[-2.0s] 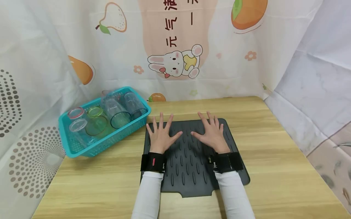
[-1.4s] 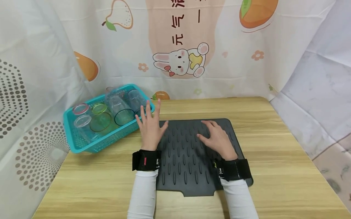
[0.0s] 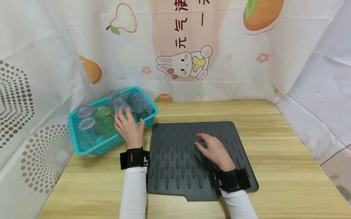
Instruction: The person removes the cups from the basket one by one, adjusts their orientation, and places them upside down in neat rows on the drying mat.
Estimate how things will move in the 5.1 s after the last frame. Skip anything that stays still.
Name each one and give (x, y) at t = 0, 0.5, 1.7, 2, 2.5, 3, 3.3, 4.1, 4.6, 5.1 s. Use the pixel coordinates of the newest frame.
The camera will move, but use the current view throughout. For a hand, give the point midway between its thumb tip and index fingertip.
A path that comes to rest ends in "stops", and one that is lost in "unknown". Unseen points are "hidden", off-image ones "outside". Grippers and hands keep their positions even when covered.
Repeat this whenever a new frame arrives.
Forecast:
blue-grey drinking glass: (122, 108) (122, 108) (127, 106) (128, 106) (132, 106) (141, 109) (150, 113) (172, 117) (183, 120) (193, 123)
left hand: (136, 112) (136, 110) (135, 110) (133, 109) (130, 109) (136, 113) (139, 117) (159, 119) (169, 123) (177, 126)
right hand: (198, 141) (198, 141) (200, 144) (200, 145) (199, 142) (203, 140) (202, 139) (208, 135) (217, 128) (224, 120)

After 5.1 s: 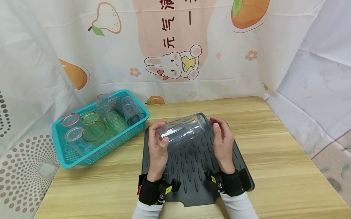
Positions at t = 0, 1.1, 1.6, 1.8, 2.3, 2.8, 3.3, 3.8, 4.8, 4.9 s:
blue-grey drinking glass: (184, 130) (193, 135) (198, 134) (198, 133) (206, 127) (214, 124) (219, 124) stops
left hand: (168, 131) (179, 134) (184, 135) (188, 134) (184, 134) (183, 134) (172, 134) (157, 133) (140, 131) (135, 131)
right hand: (217, 121) (209, 118) (213, 118) (213, 117) (213, 114) (218, 110) stops

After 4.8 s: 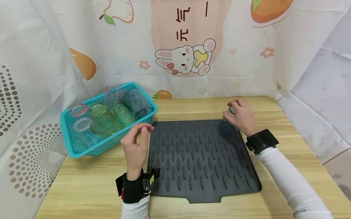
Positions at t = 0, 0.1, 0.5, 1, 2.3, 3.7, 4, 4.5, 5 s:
left hand: (151, 127) (146, 126) (129, 126) (113, 127) (116, 129) (116, 121) (115, 121) (111, 118) (109, 112)
right hand: (231, 109) (231, 109) (230, 110) (229, 110) (233, 131) (225, 145) (221, 149) (217, 157) (216, 158)

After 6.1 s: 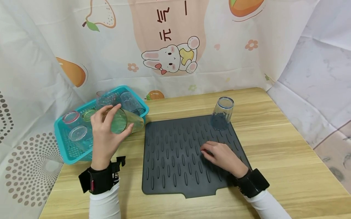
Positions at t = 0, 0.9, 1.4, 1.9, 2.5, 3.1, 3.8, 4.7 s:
yellow drinking glass: (126, 122) (158, 129) (165, 131) (175, 134) (182, 136) (186, 139) (188, 137) (188, 128)
left hand: (127, 115) (153, 126) (164, 128) (177, 129) (186, 132) (191, 135) (190, 136) (169, 132)
right hand: (205, 153) (203, 147) (199, 137) (197, 129) (196, 128) (196, 129) (201, 126) (202, 114)

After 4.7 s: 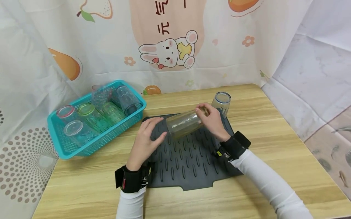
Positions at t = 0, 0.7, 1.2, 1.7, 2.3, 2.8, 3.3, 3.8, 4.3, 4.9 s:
yellow drinking glass: (186, 123) (183, 123) (183, 118) (185, 114) (185, 114) (183, 114) (182, 115) (182, 115) (186, 111) (186, 111)
left hand: (168, 127) (159, 127) (156, 126) (153, 126) (154, 126) (155, 126) (156, 127) (156, 127) (155, 127) (143, 123)
right hand: (200, 109) (192, 107) (189, 102) (188, 101) (186, 101) (182, 102) (180, 102) (178, 103) (174, 102) (158, 117)

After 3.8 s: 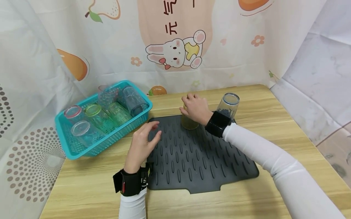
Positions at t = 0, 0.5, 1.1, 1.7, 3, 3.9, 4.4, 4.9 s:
left hand: (163, 129) (162, 129) (150, 125) (137, 118) (130, 86) (133, 88) (124, 88) (121, 80)
right hand: (185, 104) (181, 103) (165, 118) (173, 141) (196, 146) (199, 148) stops

